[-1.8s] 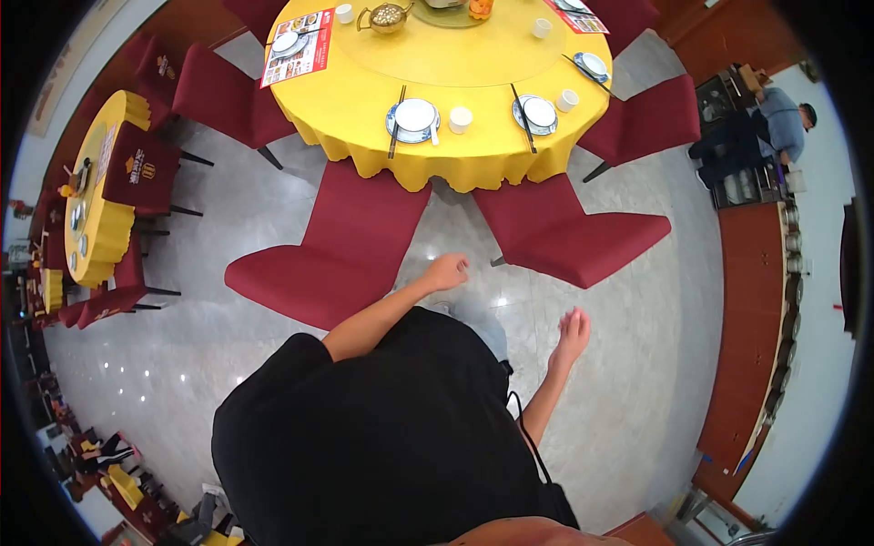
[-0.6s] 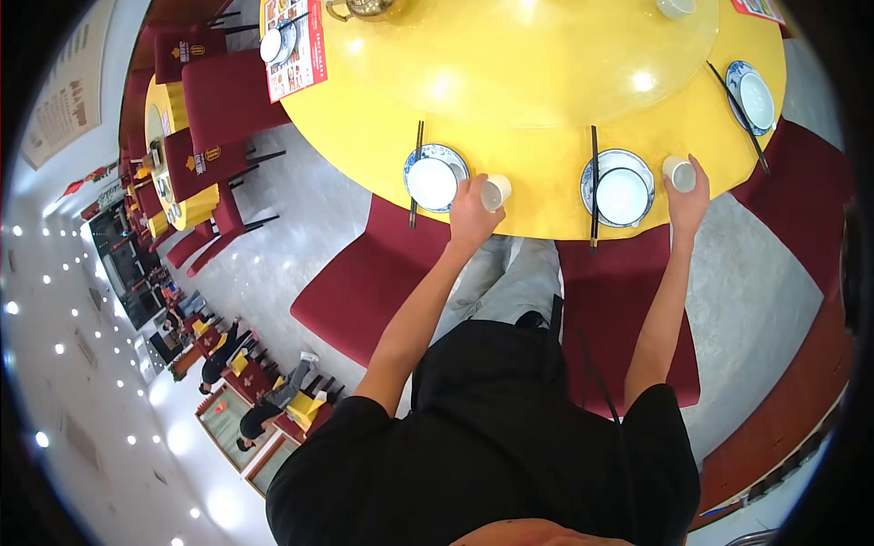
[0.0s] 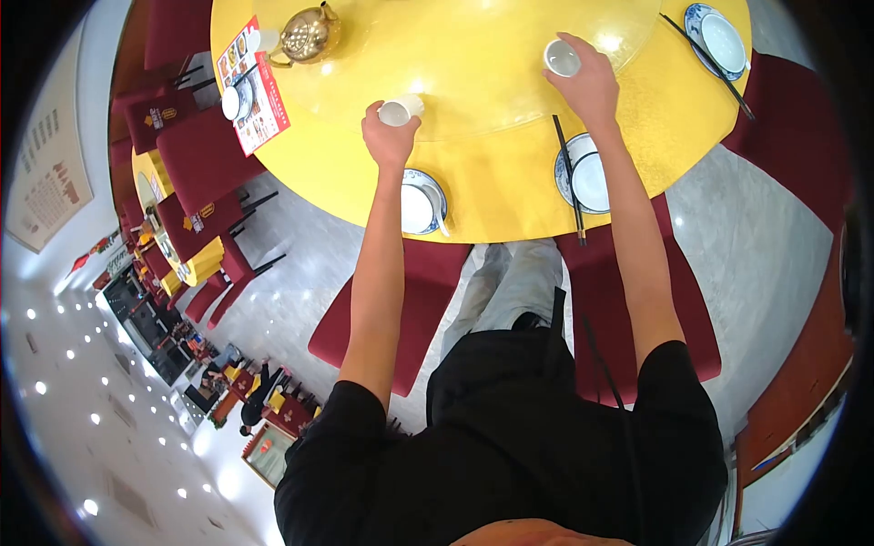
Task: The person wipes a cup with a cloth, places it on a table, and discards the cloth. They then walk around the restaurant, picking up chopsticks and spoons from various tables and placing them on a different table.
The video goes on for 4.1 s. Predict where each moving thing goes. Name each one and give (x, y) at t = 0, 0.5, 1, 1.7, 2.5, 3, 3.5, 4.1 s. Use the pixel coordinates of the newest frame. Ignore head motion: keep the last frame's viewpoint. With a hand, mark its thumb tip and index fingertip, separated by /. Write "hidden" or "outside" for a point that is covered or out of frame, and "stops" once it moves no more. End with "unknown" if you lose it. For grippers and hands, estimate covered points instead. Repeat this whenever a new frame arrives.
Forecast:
black chopsticks: (395, 178) (395, 178) (395, 178) (400, 179) (589, 397) (618, 466) (637, 438) (651, 414)
black chopsticks: (569, 179) (569, 179) (569, 179) (569, 179) (569, 179) (569, 179) (573, 169) (619, 325)
left hand: (415, 119)/(383, 104) (398, 144)/(352, 135) (383, 285)/(385, 286) (402, 235)/(392, 227) (555, 434)/(559, 426) (586, 370)/(584, 365) (601, 236)/(568, 217) (688, 344)/(681, 338)
right hand: (552, 70)/(562, 38) (531, 72)/(552, 30) (518, 257)/(520, 247) (547, 375)/(547, 373) (575, 456)/(578, 440) (624, 473)/(615, 473) (554, 432)/(547, 431) (652, 425)/(645, 418)

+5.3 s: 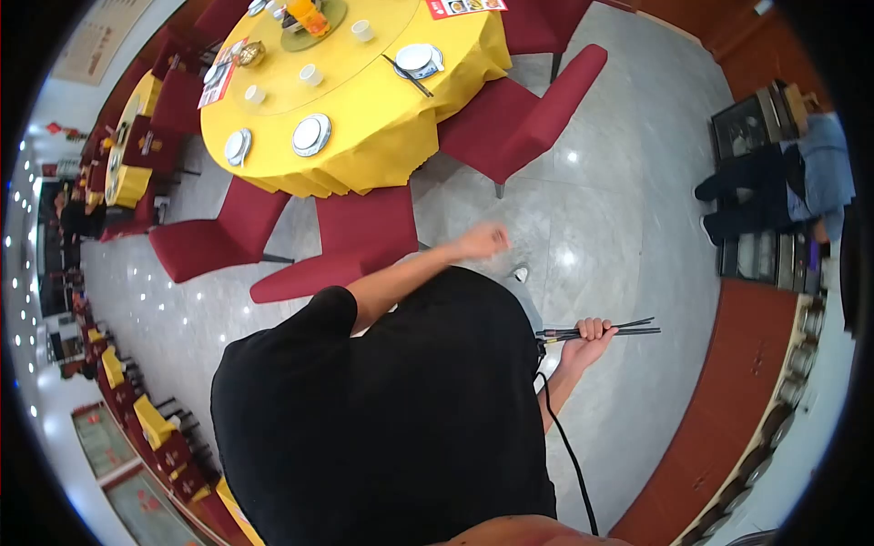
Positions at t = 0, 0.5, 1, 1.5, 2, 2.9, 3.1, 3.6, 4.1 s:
black chopsticks: (598, 332) (672, 186) (685, 97) (658, 20) outside outside outside outside outside
black chopsticks: (407, 75) (407, 75) (398, 70) outside hidden hidden hidden hidden hidden
left hand: (508, 246)/(505, 246) (422, 91)/(411, 98) (423, 82)/(414, 90) (619, 9)/(613, 8) outside outside outside outside outside
right hand: (617, 330)/(603, 332) (680, 174)/(673, 183) (687, 88)/(684, 94) (658, 12)/(656, 18) outside outside outside outside outside

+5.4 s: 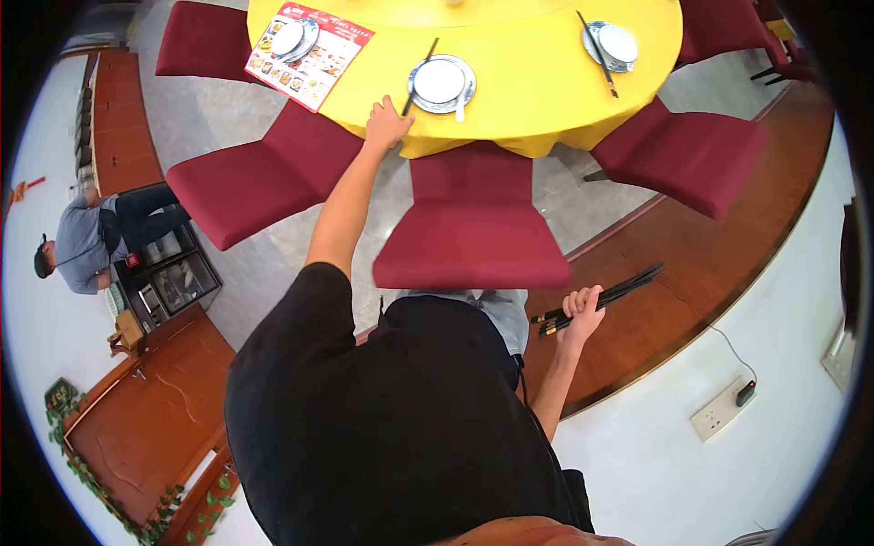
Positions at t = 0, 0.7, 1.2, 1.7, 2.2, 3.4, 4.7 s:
black chopsticks: (598, 299) (701, 231) (768, 204) (775, 160) (780, 113) (796, 81) hidden
black chopsticks: (597, 55) (597, 55) (597, 55) (595, 50) (760, 125) hidden hidden
left hand: (411, 117)/(388, 101) (645, 221)/(637, 216) (661, 116)/(647, 105) (611, 88)/(599, 86) (764, 139)/(760, 138) outside unknown
right hand: (598, 286)/(590, 296) (714, 219)/(691, 211) (775, 195)/(768, 191) (780, 152)/(775, 154) (781, 103)/(772, 104) (797, 74)/(793, 75) unknown

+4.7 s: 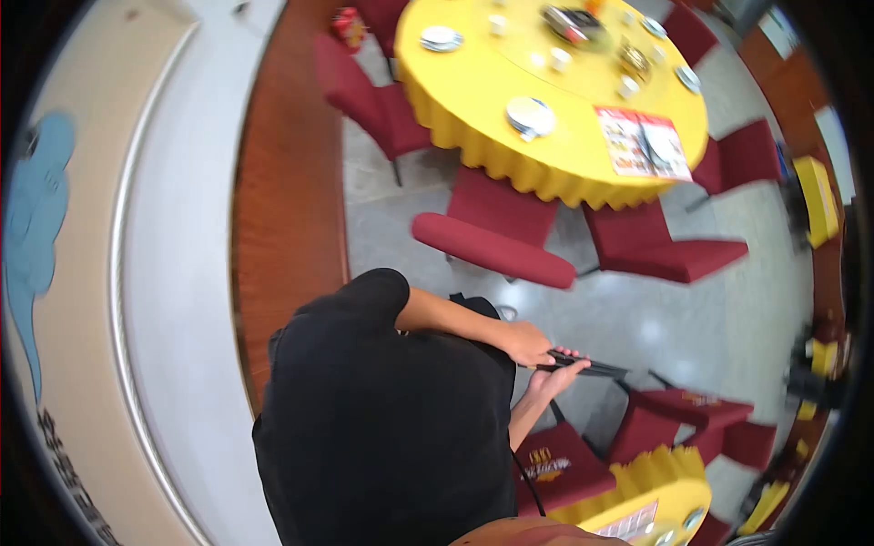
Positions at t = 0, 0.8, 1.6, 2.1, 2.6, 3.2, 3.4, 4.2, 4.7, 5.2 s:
black chopsticks: (576, 364) (686, 398) (758, 332) (770, 304) (797, 274) (824, 271) (826, 261) (837, 240) (839, 225) (834, 206)
black chopsticks: (647, 147) (647, 147) (650, 140) (626, 153) (793, 242) hidden hidden hidden hidden hidden
left hand: (551, 363)/(537, 355) (655, 332)/(641, 328) (672, 170)/(657, 164) (646, 178)/(641, 179) (795, 261)/(794, 263) (822, 266)/(818, 266) (827, 263)/(824, 261) (835, 245)/(834, 244) (837, 229)/(837, 228) (833, 209)/(832, 208)
right hand: (591, 365)/(583, 351) (700, 396)/(695, 392) (761, 327)/(757, 327) (772, 300)/(768, 300) (799, 269)/(795, 269) (825, 268)/(823, 267) (825, 258)/(824, 257) (839, 235)/(838, 237) (841, 221)/(840, 223) (834, 203)/(833, 205)

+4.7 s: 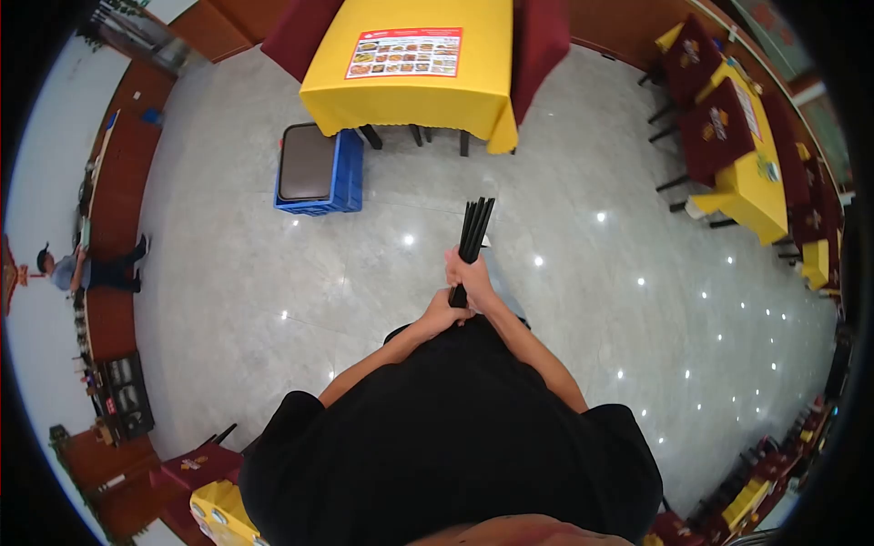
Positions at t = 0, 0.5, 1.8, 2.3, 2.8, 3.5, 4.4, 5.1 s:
black chopsticks: (470, 250) (423, 51) (437, 14) (435, 19) hidden hidden hidden (220, 358)
left hand: (473, 310)/(467, 306) (429, 103)/(426, 106) (435, 48)/(418, 36) (427, 40)/(435, 25) (435, 185)/(438, 184) (427, 370)/(431, 363) (334, 461)/(343, 457) (240, 522)/(240, 519)
right hand: (448, 249)/(457, 263) (414, 71)/(422, 78) (446, 52)/(448, 62) (428, 217)/(429, 218) (354, 276)/(357, 274) (297, 353)/(300, 348) (235, 441)/(239, 439) (224, 470)/(228, 467)

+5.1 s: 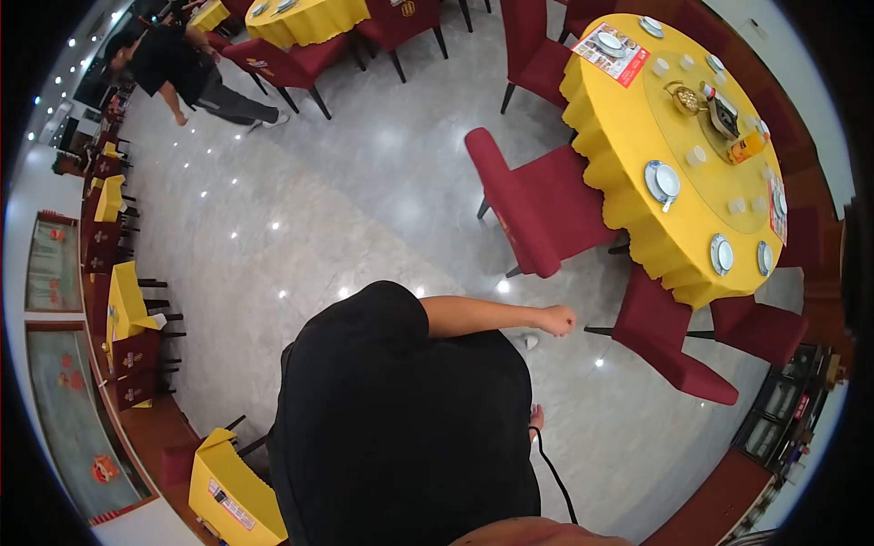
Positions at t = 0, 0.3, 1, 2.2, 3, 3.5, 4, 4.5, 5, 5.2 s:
white ceramic spoon: (669, 203) (669, 203) (669, 203) (736, 257) (723, 469) (739, 478) (782, 431) (823, 374) (824, 345) (820, 349)
white ceramic spoon: hidden hidden hidden (740, 286) (720, 466) (727, 484) (782, 431) (822, 375) (823, 346) (819, 350)
left hand: (566, 330)/(566, 333) (586, 321)/(586, 324) (675, 218)/(665, 218) (733, 260)/(730, 267) (717, 467)/(713, 463) (736, 471)/(732, 471) (780, 424)/(778, 425) (819, 374)/(819, 374) (815, 331)/(813, 334) (779, 282)/(774, 285)
right hand: (542, 409)/(537, 405) (616, 360)/(610, 365) (717, 286)/(717, 287) (736, 294)/(732, 292) (711, 466)/(710, 462) (728, 473)/(728, 470) (778, 426)/(777, 423) (817, 375)/(820, 366) (825, 341)/(823, 345) (820, 345)/(818, 349)

